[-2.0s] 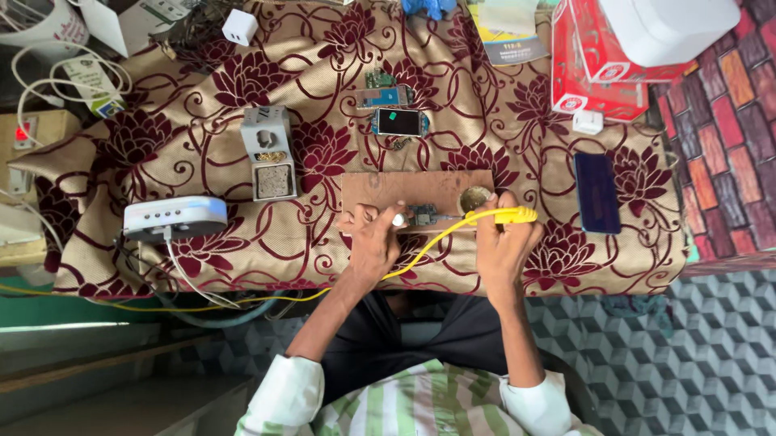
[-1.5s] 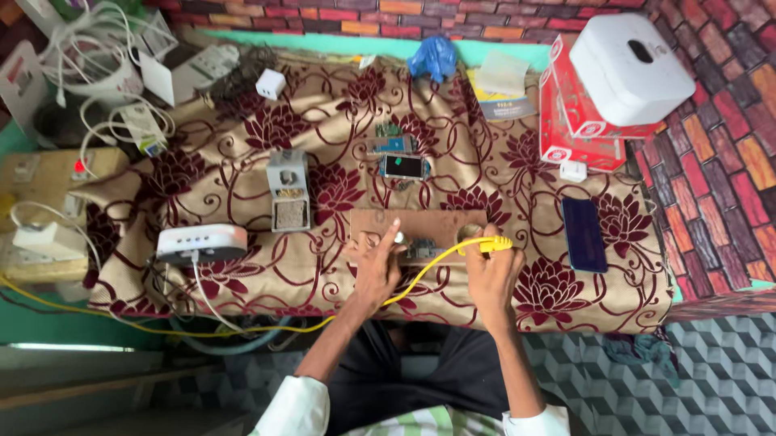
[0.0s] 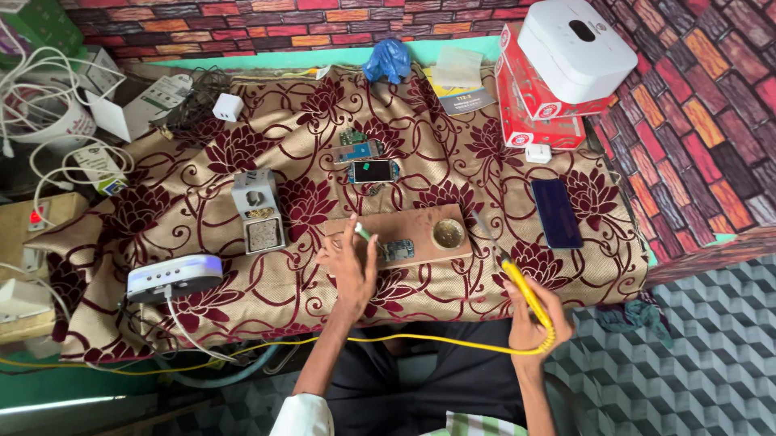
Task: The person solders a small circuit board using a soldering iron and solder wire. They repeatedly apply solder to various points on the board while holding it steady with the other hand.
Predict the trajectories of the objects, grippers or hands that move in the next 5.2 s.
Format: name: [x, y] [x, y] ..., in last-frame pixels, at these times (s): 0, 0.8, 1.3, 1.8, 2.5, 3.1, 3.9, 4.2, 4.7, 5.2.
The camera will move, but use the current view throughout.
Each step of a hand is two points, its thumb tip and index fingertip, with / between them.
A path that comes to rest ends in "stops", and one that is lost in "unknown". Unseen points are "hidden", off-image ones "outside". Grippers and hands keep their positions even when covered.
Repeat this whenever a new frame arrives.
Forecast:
yellow soldering iron: [510, 270] [488, 275] [482, 275] [479, 271] [483, 276] [482, 278] [472, 269] [470, 266] [463, 259] [449, 246]
right hand: [517, 286]/[530, 279] [488, 283]/[502, 279] [480, 283]/[493, 279] [479, 278]/[489, 275] [487, 286]/[501, 286] [512, 274]/[508, 282] [498, 262]/[492, 280] [495, 259]/[493, 277] [480, 250]/[483, 266] [458, 232]/[466, 251]

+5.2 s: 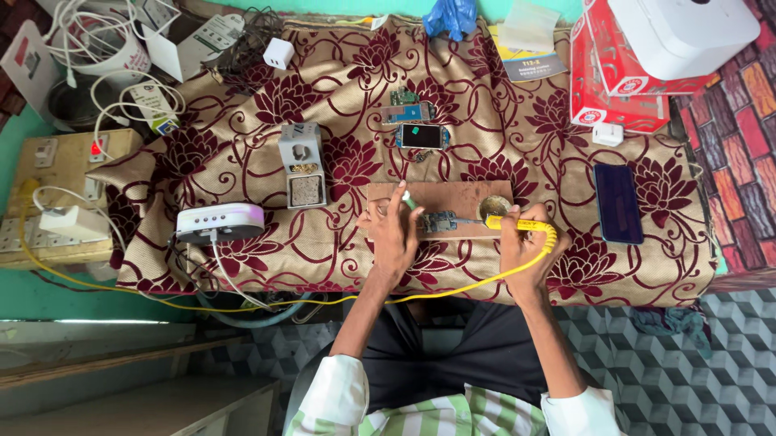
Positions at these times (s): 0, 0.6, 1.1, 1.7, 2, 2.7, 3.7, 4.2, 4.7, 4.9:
yellow soldering iron: [501, 223] [498, 220] [496, 219] [493, 193] [479, 195] [499, 190] [502, 177] [494, 168] [499, 163] [505, 163]
green and white screwdriver: [410, 202] [411, 202] [410, 200] [396, 209] [406, 203] [398, 201] [403, 208] [396, 192] [397, 209] [398, 206]
left hand: [422, 210]/[402, 183] [415, 211]/[402, 182] [410, 214]/[402, 183] [396, 222]/[380, 191] [404, 219]/[399, 184] [391, 208]/[391, 194] [410, 215]/[405, 200] [403, 200]/[382, 194] [393, 218]/[397, 211] [397, 220]/[404, 215]
right hand: [513, 209]/[519, 230] [511, 205]/[518, 226] [504, 205]/[514, 221] [482, 184]/[497, 179] [467, 187]/[483, 186] [488, 180]/[501, 191] [490, 171]/[504, 166] [478, 174]/[492, 168] [480, 170]/[492, 162] [488, 167]/[500, 162]

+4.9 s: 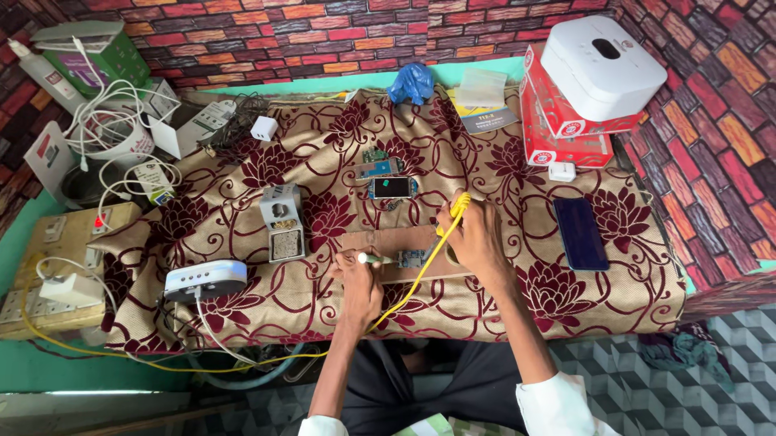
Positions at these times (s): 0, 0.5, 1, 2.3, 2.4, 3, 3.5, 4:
yellow soldering iron: [455, 211] [454, 213] [453, 216] [448, 222] [446, 219] [441, 219] [441, 221] [436, 229]
green and white screwdriver: [372, 258] [376, 252] [403, 265] [397, 268] stops
left hand: [373, 271]/[379, 266] [377, 267]/[379, 252] [382, 276]/[396, 263] [447, 224]/[452, 213] [447, 222]/[450, 214] [445, 225]/[441, 213] [448, 223]/[442, 211] [440, 233]/[434, 224]
right hand: [440, 215]/[451, 210] [441, 213]/[451, 213] [440, 218]/[450, 211] [441, 234]/[441, 214] [448, 240]/[459, 219] [482, 371]/[507, 351] stops

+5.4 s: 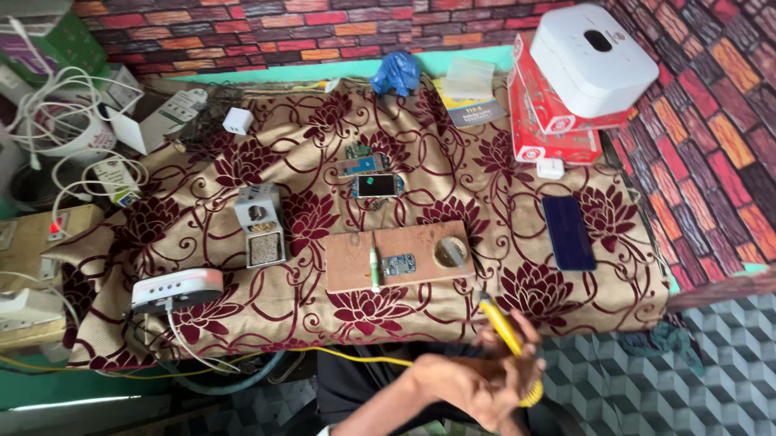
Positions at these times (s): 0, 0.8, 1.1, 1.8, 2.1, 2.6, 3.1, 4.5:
yellow soldering iron: [495, 317] [513, 298] [527, 296] [503, 283] [501, 285] [508, 282] [520, 293] [498, 299]
left hand: [504, 351]/[531, 352] [403, 314]/[408, 304] [400, 335]/[391, 298] [398, 322]/[398, 302] [381, 308]/[397, 305] [381, 311]/[389, 305] [383, 319]/[386, 313] [361, 272]/[373, 266]
right hand: [491, 342]/[513, 332] [535, 309]/[530, 301] [558, 307]/[540, 301] [519, 281]/[517, 280] [519, 286]/[515, 286] [534, 281]/[521, 283] [553, 296]/[533, 294] [534, 294]/[515, 297]

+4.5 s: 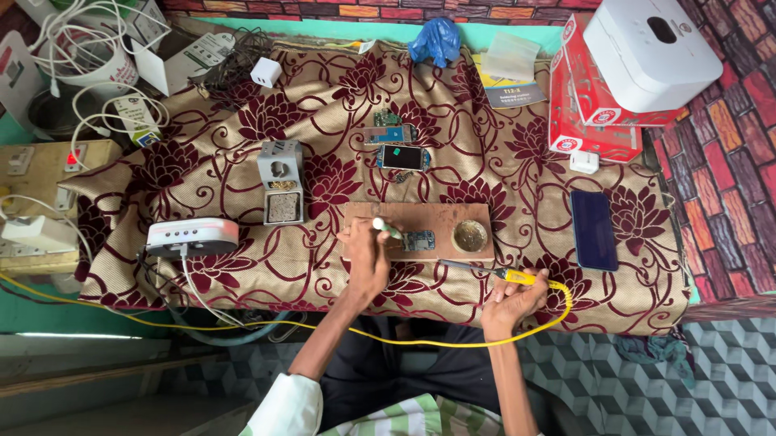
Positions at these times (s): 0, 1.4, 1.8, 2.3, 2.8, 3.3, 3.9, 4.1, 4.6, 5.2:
yellow soldering iron: [512, 276] [502, 269] [501, 267] [499, 263] [497, 265] [502, 263] [495, 264] [496, 263] [489, 257] [471, 226]
green and white screwdriver: [389, 229] [399, 242] [403, 243] [396, 247] [393, 233] stops
left hand: [380, 232]/[392, 228] [386, 255]/[399, 233] [387, 254]/[401, 237] [387, 250]/[401, 238] [382, 236]/[395, 226] [381, 244]/[398, 234] stops
right hand: [550, 275]/[529, 276] [536, 269]/[512, 270] [532, 267]/[510, 269] [529, 265]/[509, 266] [525, 266]/[506, 267] [533, 264]/[510, 263] [520, 263]/[504, 263] [524, 261]/[506, 262] [516, 253]/[500, 257] [481, 207]/[477, 220]

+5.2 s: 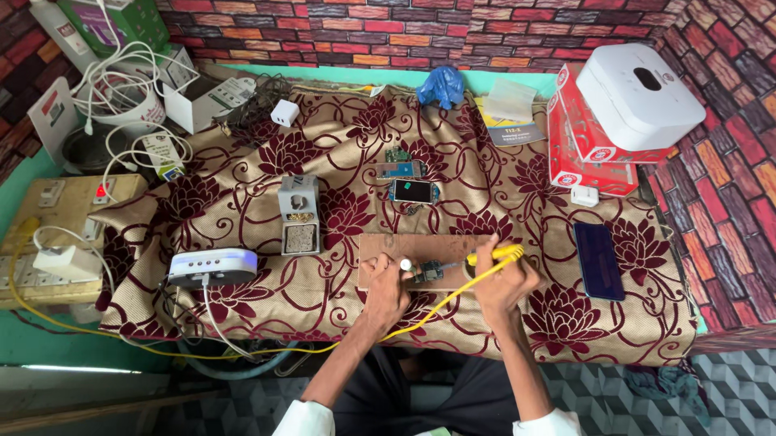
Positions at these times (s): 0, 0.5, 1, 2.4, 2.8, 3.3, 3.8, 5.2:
yellow soldering iron: [485, 257] [478, 251] [485, 298] [504, 298] [502, 292] [491, 269] [485, 244] [528, 290]
right hand: [493, 239]/[490, 252] [475, 236]/[480, 249] [486, 289]/[495, 300] [522, 293]/[519, 304] [520, 284]/[512, 306] [501, 260]/[505, 283] [468, 242]/[479, 244] [549, 286]/[536, 291]

